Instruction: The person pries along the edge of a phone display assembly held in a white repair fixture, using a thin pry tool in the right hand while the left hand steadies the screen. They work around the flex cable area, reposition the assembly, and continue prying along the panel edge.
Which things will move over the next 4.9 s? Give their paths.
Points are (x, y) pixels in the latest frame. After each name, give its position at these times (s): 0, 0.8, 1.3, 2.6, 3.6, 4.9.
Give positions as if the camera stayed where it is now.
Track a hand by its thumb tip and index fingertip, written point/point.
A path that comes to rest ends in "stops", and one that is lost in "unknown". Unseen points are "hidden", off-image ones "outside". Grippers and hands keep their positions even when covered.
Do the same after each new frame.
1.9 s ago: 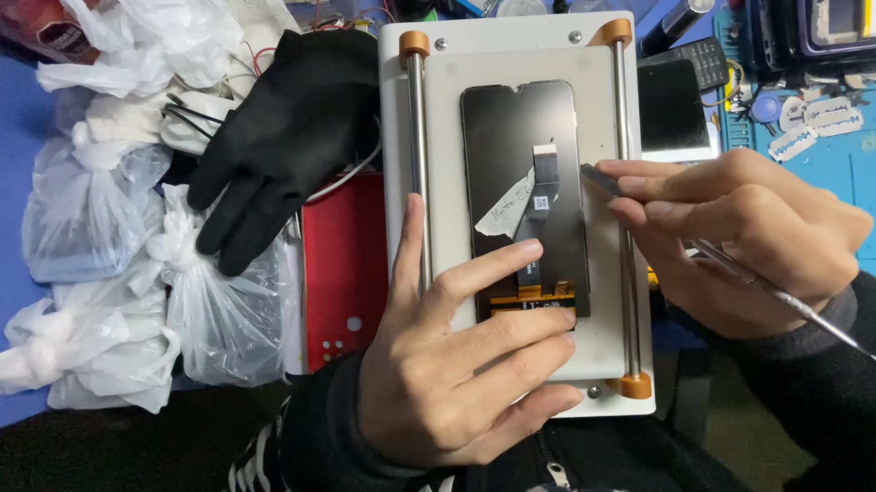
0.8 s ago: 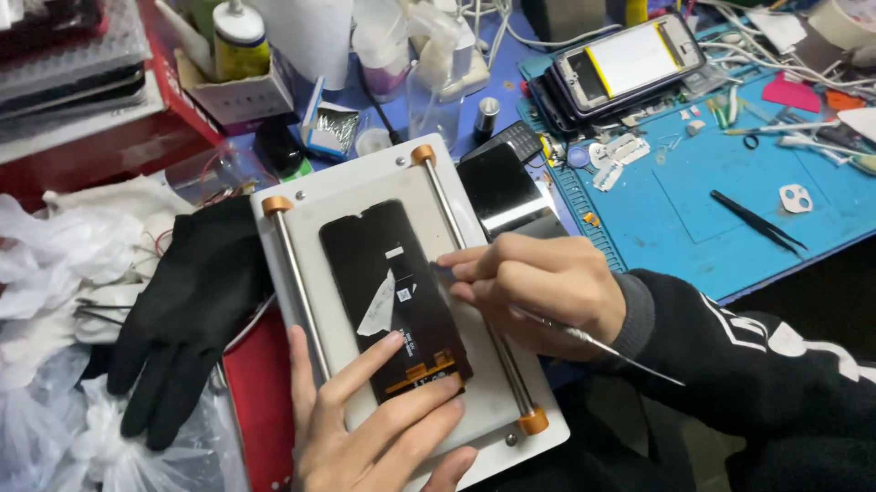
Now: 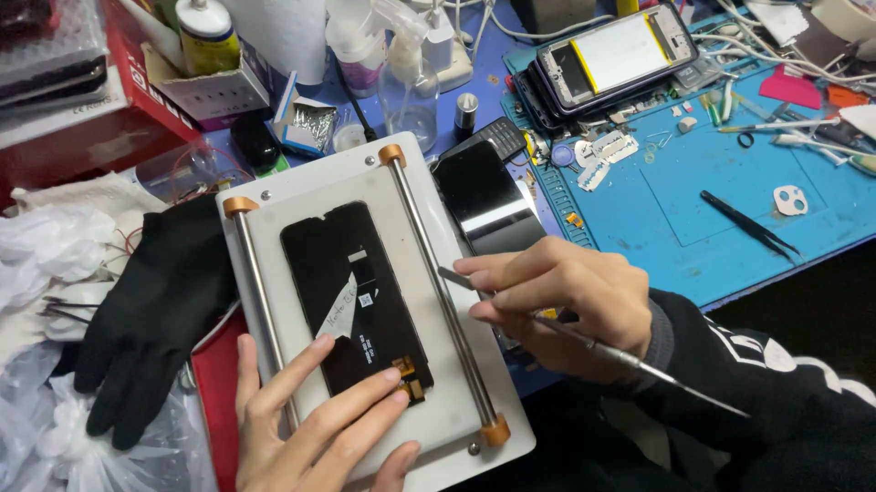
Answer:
thin metal pry tool: (589, 342) (502, 282) (524, 298) (476, 332) (500, 369) (507, 361)
left hand: (418, 441)/(400, 401) (392, 426)/(368, 379) (392, 422)/(371, 372) (392, 421)/(369, 376) (397, 425)/(372, 375) (401, 410)/(383, 364)
right hand: (471, 301)/(505, 301) (473, 277)/(484, 269) (469, 281)/(458, 267) (423, 307)/(422, 300) (418, 331)/(422, 325) (441, 321)/(436, 322)

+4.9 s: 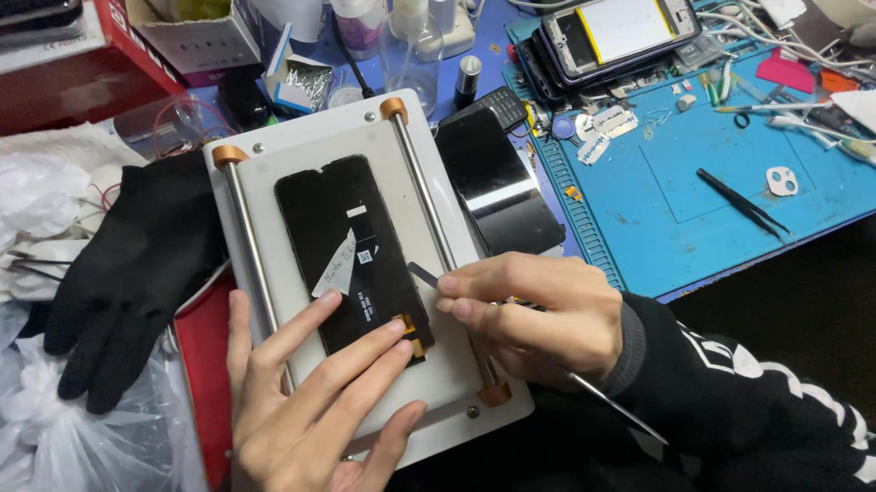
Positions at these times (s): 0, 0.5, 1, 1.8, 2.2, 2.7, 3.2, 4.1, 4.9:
thin metal pry tool: (537, 353) (549, 384) (541, 370) (534, 361) (533, 369) (531, 342) (520, 350) (544, 350) (488, 383)
left hand: (418, 399)/(402, 350) (409, 400)/(395, 347) (403, 392)/(379, 347) (399, 389)/(372, 343) (401, 389)/(374, 344) (398, 389)/(370, 345) (394, 387)/(366, 343) (325, 389)/(340, 354) (317, 393)/(330, 352)
right hand: (465, 307)/(461, 307) (476, 341)/(460, 335) (465, 333)/(460, 323) (470, 327)/(454, 315) (457, 329)/(450, 322) (463, 326)/(461, 315) (446, 323)/(447, 317) (490, 341)/(488, 330) (445, 389)/(438, 387)

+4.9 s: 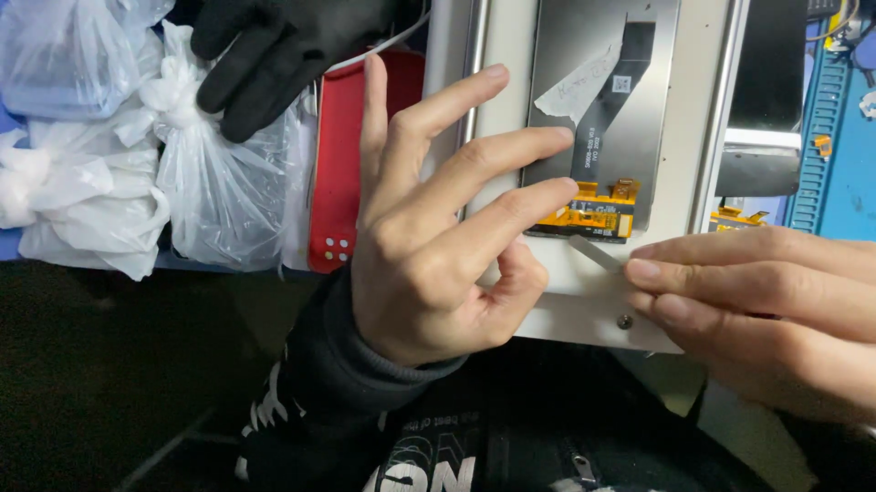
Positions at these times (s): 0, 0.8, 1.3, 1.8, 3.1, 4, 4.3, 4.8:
thin metal pry tool: (746, 335) (735, 326) (717, 323) (725, 315) (697, 307) (690, 309) stops
left hand: (503, 232)/(560, 191) (490, 238)/(548, 199) (489, 238)/(545, 203) (469, 218)/(504, 161) (462, 214)/(471, 169) (465, 219)/(466, 156) (427, 189)/(450, 157) (419, 203)/(450, 156)
right hand: (640, 309)/(670, 306) (637, 311)/(662, 291) (635, 299)/(659, 282) (637, 306)/(656, 279) (606, 296)/(625, 284) (605, 288)/(631, 277) (605, 286)/(628, 275) (603, 288)/(627, 283)

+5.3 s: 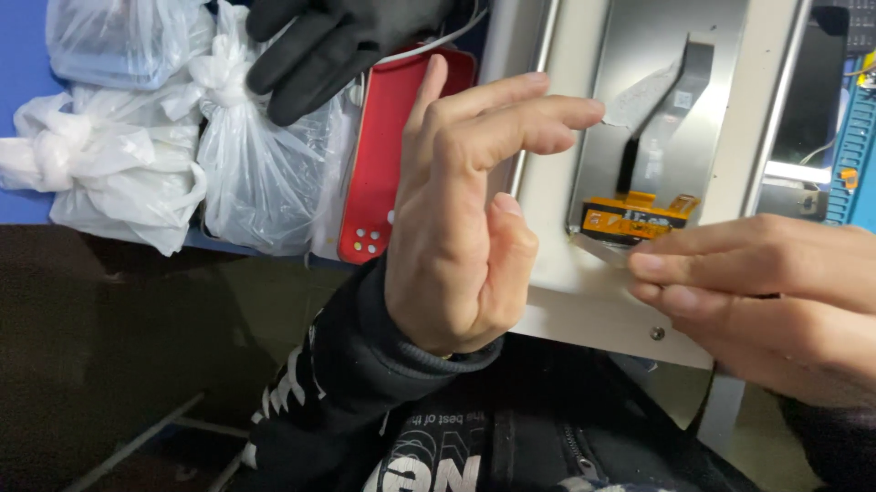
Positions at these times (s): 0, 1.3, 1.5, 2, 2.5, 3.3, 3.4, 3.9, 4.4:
thin metal pry tool: (742, 323) (749, 304) (756, 309) (751, 315) (760, 315) (754, 328) (752, 327) (732, 337) (727, 338)
left hand: (495, 190)/(533, 146) (494, 225)/(557, 161) (503, 222)/(558, 170) (502, 226)/(562, 163) (509, 223)/(562, 166) (507, 219)/(553, 168) (501, 220)/(545, 170) (497, 229)/(562, 178) (498, 230)/(558, 176)
right hand: (650, 295)/(683, 286) (677, 295)/(682, 274) (688, 289)/(703, 268) (675, 310)/(695, 282) (683, 298)/(706, 278) (659, 307)/(697, 287) (664, 304)/(697, 281) (635, 292)/(684, 272) (633, 301)/(684, 278)

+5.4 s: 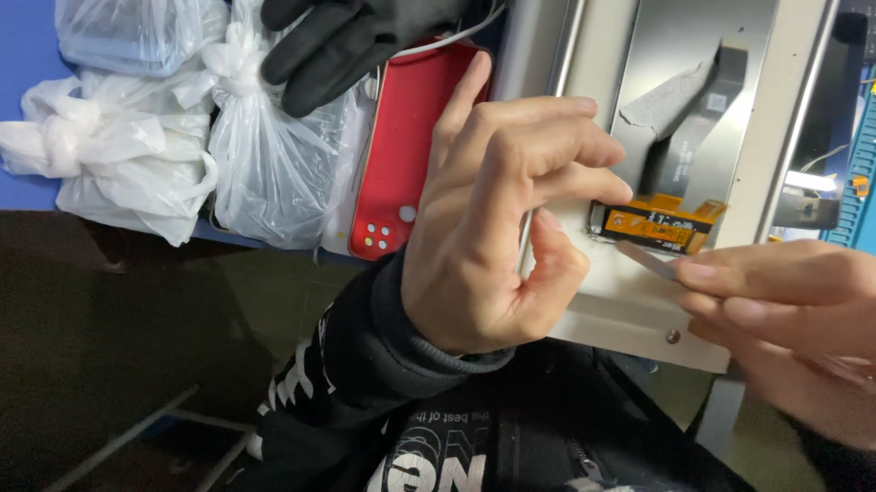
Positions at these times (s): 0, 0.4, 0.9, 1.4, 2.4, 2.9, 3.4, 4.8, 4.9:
thin metal pry tool: (787, 338) (767, 338) (801, 338) (794, 330) (818, 356) hidden hidden outside outside
left hand: (528, 221)/(586, 149) (524, 217)/(570, 152) (525, 217)/(569, 155) (539, 238)/(609, 185) (547, 222)/(602, 172) (627, 328)/(718, 295) (725, 302)/(736, 212) (735, 165)/(740, 94) (742, 166)/(742, 102)
right hand: (694, 306)/(722, 295) (698, 303)/(725, 301) (707, 308)/(758, 296) (712, 287)/(734, 284) (744, 317)/(777, 307) unknown

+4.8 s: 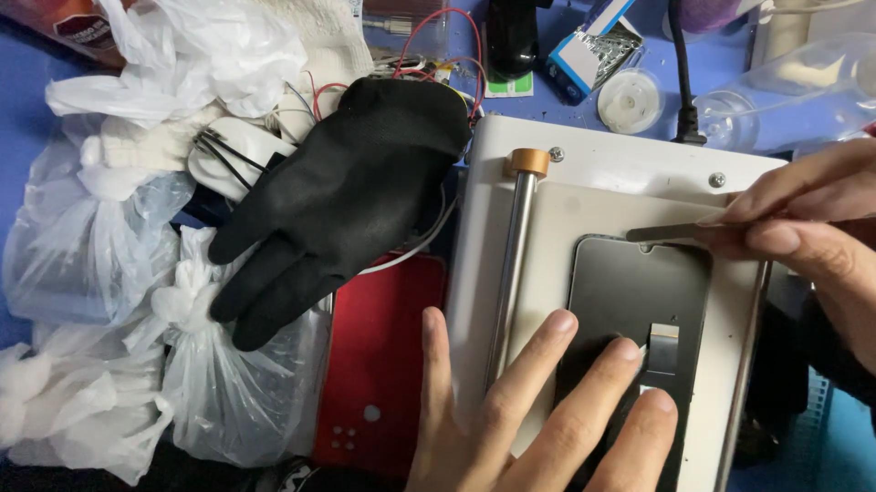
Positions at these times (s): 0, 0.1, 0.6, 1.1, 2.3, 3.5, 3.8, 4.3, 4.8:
thin metal pry tool: (794, 225) (790, 223) (781, 209) (791, 214) (782, 203) (747, 145) (716, 127) (706, 124) (707, 111)
left hand: (664, 456)/(655, 398) (670, 459)/(658, 406) (674, 472)/(667, 423) (676, 474)/(668, 427) (671, 473)/(666, 440) (661, 474)/(651, 438) (663, 475)/(650, 440) (655, 461)/(644, 443) (650, 466)/(643, 447)
right hand: (779, 220)/(763, 212) (778, 219)/(762, 216) (758, 210)/(751, 218) (751, 214)/(748, 221) (723, 209)/(741, 221) (712, 161)/(700, 139) (677, 157)/(662, 154) (665, 161)/(660, 141) (675, 142)/(680, 115)

